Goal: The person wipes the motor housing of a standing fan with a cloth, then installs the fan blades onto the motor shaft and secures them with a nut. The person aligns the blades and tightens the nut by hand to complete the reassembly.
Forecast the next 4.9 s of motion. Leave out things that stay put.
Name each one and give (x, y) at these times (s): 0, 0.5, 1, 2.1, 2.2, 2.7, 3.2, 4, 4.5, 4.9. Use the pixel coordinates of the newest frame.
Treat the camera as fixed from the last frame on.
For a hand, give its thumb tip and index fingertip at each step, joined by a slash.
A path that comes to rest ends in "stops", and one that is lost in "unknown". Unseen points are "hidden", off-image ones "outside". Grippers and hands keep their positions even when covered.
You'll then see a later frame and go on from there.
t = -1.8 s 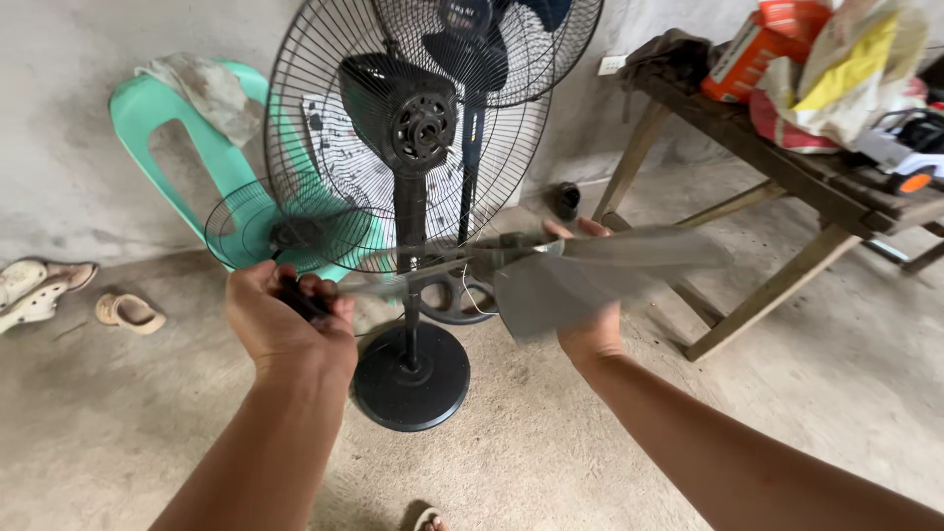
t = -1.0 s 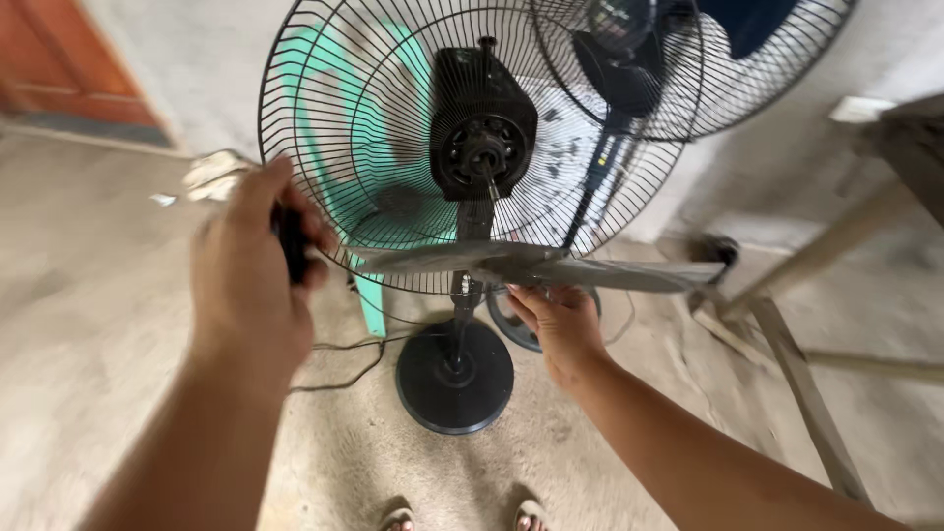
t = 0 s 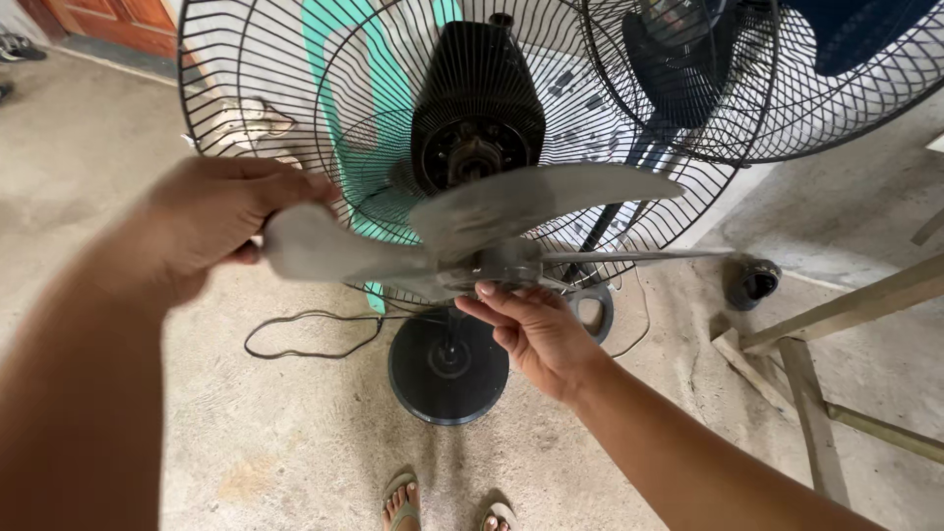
grey plastic fan blade: (490, 263) (473, 253) (482, 242) (495, 236) (487, 232) (493, 234) (522, 226) (529, 236) (541, 237) (545, 237)
left hand: (308, 191)/(320, 203) (322, 80)/(311, 91) (204, 238)/(220, 235) (442, 279)/(413, 294) (465, 268)/(431, 295) (498, 252)/(510, 286) (519, 230)/(520, 250) (523, 241)/(517, 262) (528, 230)/(519, 267) (537, 228)/(521, 267)
right hand: (488, 290)/(484, 287) (471, 280)/(467, 276) (478, 270)/(473, 266) (490, 260)/(477, 261) (487, 262)/(475, 263) (526, 275)/(487, 296) (615, 258)/(576, 247) (580, 211)/(553, 237) (493, 194)/(493, 207) (516, 183)/(523, 198)

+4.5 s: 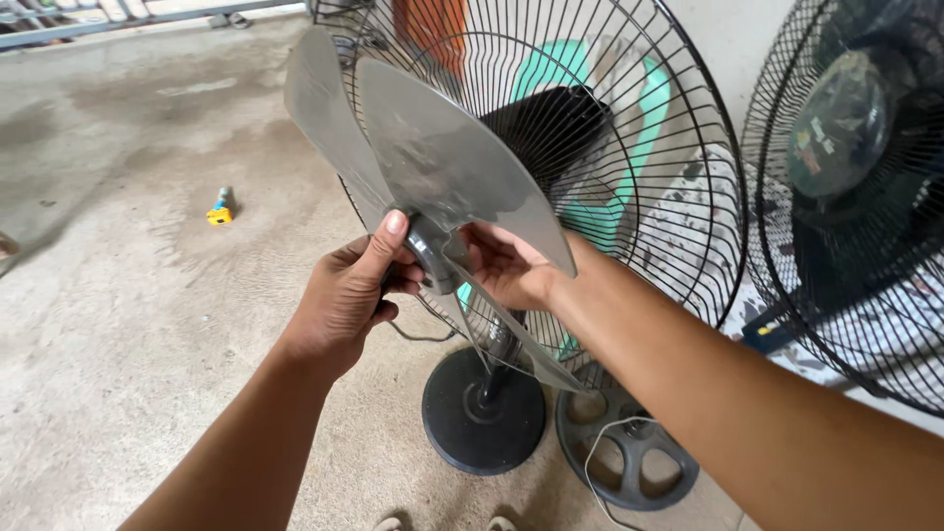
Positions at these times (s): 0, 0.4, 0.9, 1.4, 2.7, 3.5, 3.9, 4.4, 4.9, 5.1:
grey plastic fan blade: (431, 248) (436, 251) (441, 255) (442, 253) (438, 258) (423, 254) (400, 265) (320, 309) (301, 310) (312, 304)
black plastic blade nut: hidden hidden hidden hidden hidden hidden hidden (305, 345) (283, 348) (292, 339)
left hand: (395, 221)/(409, 265) (400, 222)/(412, 267) (406, 225)/(417, 269) (408, 228)/(417, 272) (411, 239)/(418, 278) (440, 255)/(396, 252) (405, 253)/(381, 260) (305, 283)/(326, 316) (286, 284)/(310, 321) (297, 276)/(320, 313)
right hand: (481, 218)/(471, 228) (497, 216)/(493, 232) (493, 225)/(494, 237) (474, 237)/(477, 250) (500, 229)/(489, 241) (508, 225)/(497, 238) (485, 216)/(483, 231) (477, 237)/(478, 255) (484, 234)/(480, 253) (486, 205)/(492, 219)

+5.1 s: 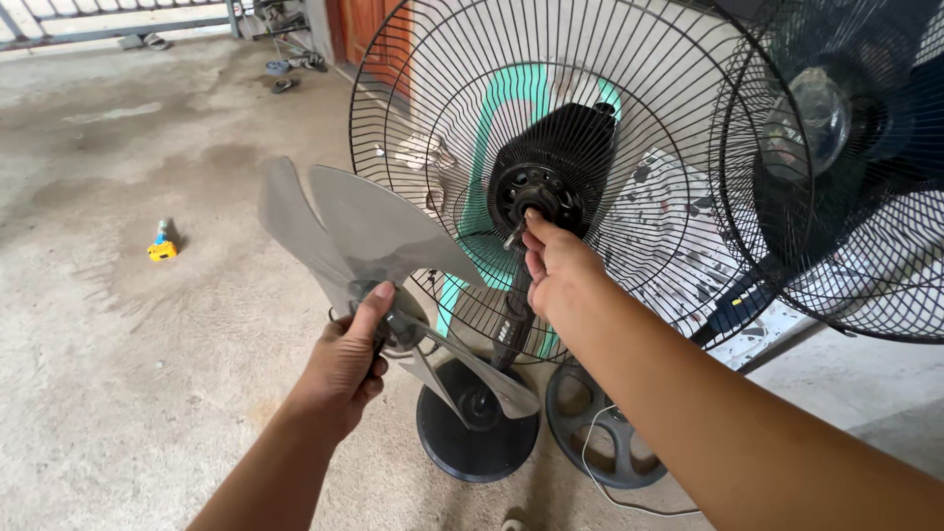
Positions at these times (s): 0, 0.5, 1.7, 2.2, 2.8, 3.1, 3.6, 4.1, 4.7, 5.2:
grey plastic fan blade: (391, 316) (407, 292) (390, 294) (391, 296) (389, 298) (392, 296) (400, 300) (397, 301) (397, 299) (419, 302)
black plastic blade nut: (376, 351) (391, 320) (374, 328) (375, 333) (370, 337) (373, 337) (378, 340) (379, 341) (379, 345) (401, 346)
left hand: (385, 288)/(391, 325) (404, 263)/(405, 301) (384, 266)/(388, 306) (385, 270)/(391, 315) (380, 270)/(388, 316) (383, 269)/(390, 314) (387, 271)/(399, 319) (383, 271)/(400, 320) (381, 274)/(401, 323) (403, 274)/(423, 321)
right hand: (529, 211)/(532, 223) (538, 216)/(538, 227) (546, 221)/(525, 236) (534, 209)/(521, 221) (535, 313)/(536, 319) (532, 244)/(513, 248) (522, 201)/(516, 211) (463, 237)/(453, 256) (510, 271)/(512, 275) (521, 256)/(523, 264)

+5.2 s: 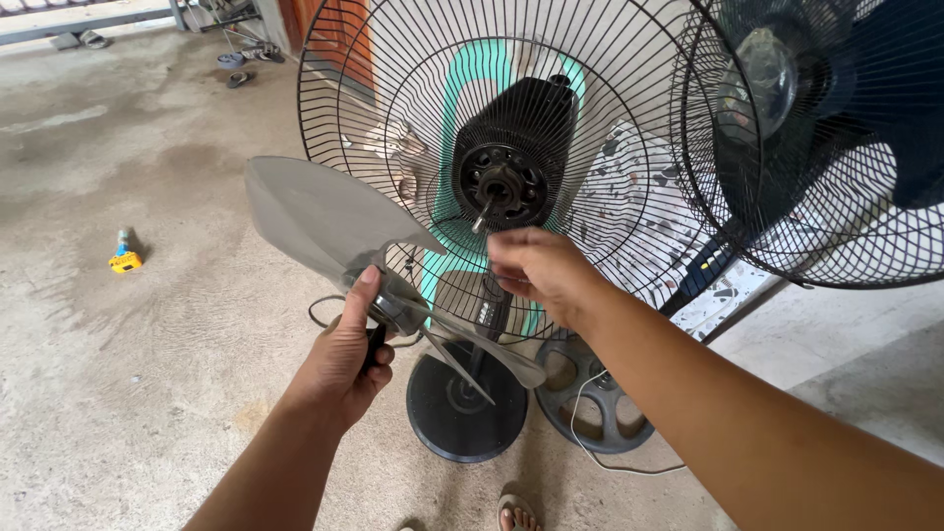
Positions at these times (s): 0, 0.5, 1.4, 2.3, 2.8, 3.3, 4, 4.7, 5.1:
grey plastic fan blade: (388, 298) (408, 304) (402, 306) (396, 316) (396, 315) (393, 318) (377, 321) stops
black plastic blade nut: (373, 345) (398, 349) (397, 356) (389, 365) (389, 362) (385, 364) (368, 367) (361, 370) (360, 373)
left hand: (367, 271)/(394, 317) (393, 276)/(416, 312) (384, 282)/(418, 326) (380, 290)/(413, 317) (379, 289)/(410, 317) (376, 292)/(409, 328) (355, 297)/(391, 339) (351, 297)/(390, 336) (349, 300)/(387, 348)
right hand: (490, 242)/(494, 251) (503, 194)/(494, 217) (502, 214)/(510, 223) (507, 250)/(524, 263) (516, 208)/(518, 215) (504, 196)/(506, 221) (467, 235)/(467, 246) (444, 290)/(462, 305) (504, 197)/(498, 220)

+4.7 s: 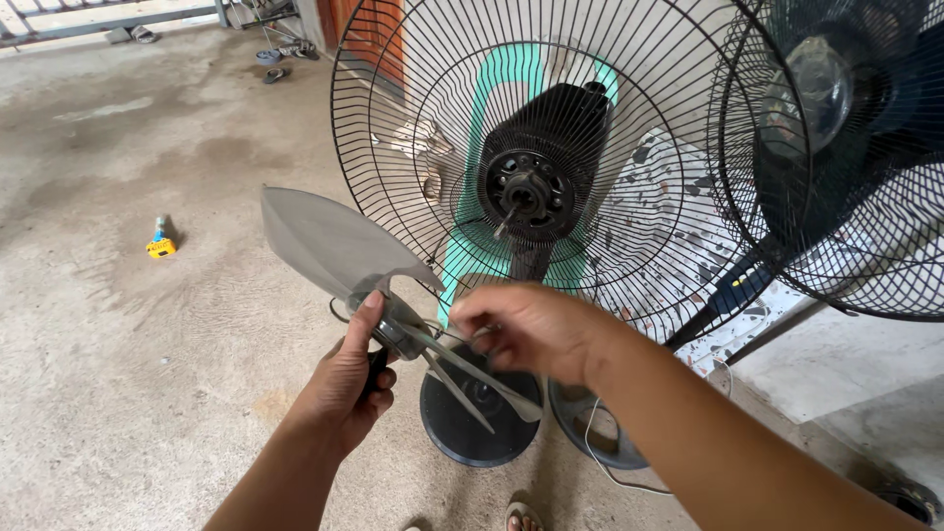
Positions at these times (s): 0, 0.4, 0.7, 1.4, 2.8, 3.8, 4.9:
grey plastic fan blade: (392, 322) (387, 322) (387, 320) (397, 293) (391, 308) (394, 315) (397, 322)
black plastic blade nut: (375, 369) (374, 371) (373, 367) (385, 345) (380, 360) (380, 365) (380, 370)
left hand: (370, 295)/(405, 336) (367, 298)/(402, 348) (366, 295)/(401, 345) (369, 269)/(417, 306) (369, 285)/(414, 324) (371, 287)/(413, 329) (371, 293)/(413, 332)
right hand: (462, 294)/(479, 310) (528, 203)/(520, 226) (527, 233)/(526, 247) (504, 213)/(504, 205) (523, 203)/(519, 221) (528, 258)/(525, 255) (468, 222)/(465, 232)

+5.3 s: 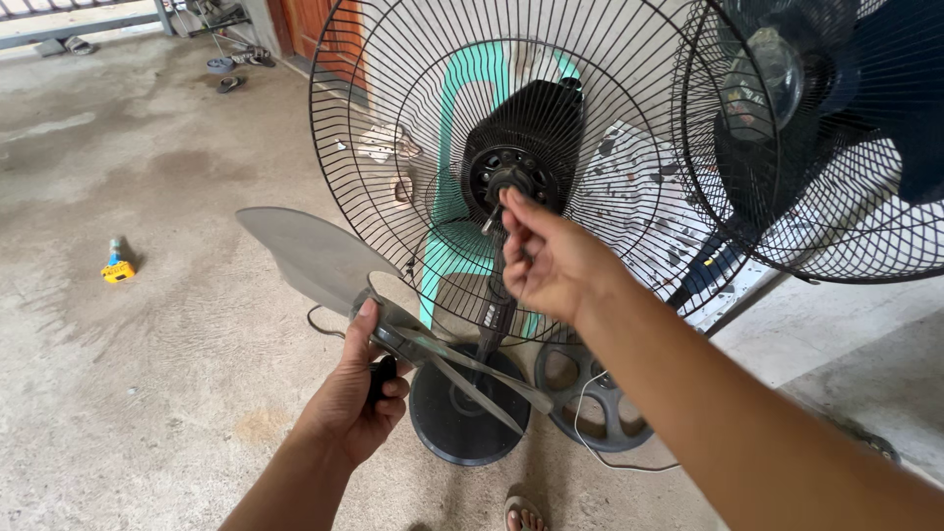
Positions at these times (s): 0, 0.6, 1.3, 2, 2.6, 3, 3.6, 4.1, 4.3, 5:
right hand: (512, 192)/(506, 204) (539, 221)/(533, 227) (492, 198)/(476, 196) (514, 239)/(527, 261) (525, 221)/(526, 217) (506, 214)/(505, 213) (517, 239)/(520, 244) (514, 334)/(525, 337) (515, 291)/(529, 300) (497, 204)/(492, 214)

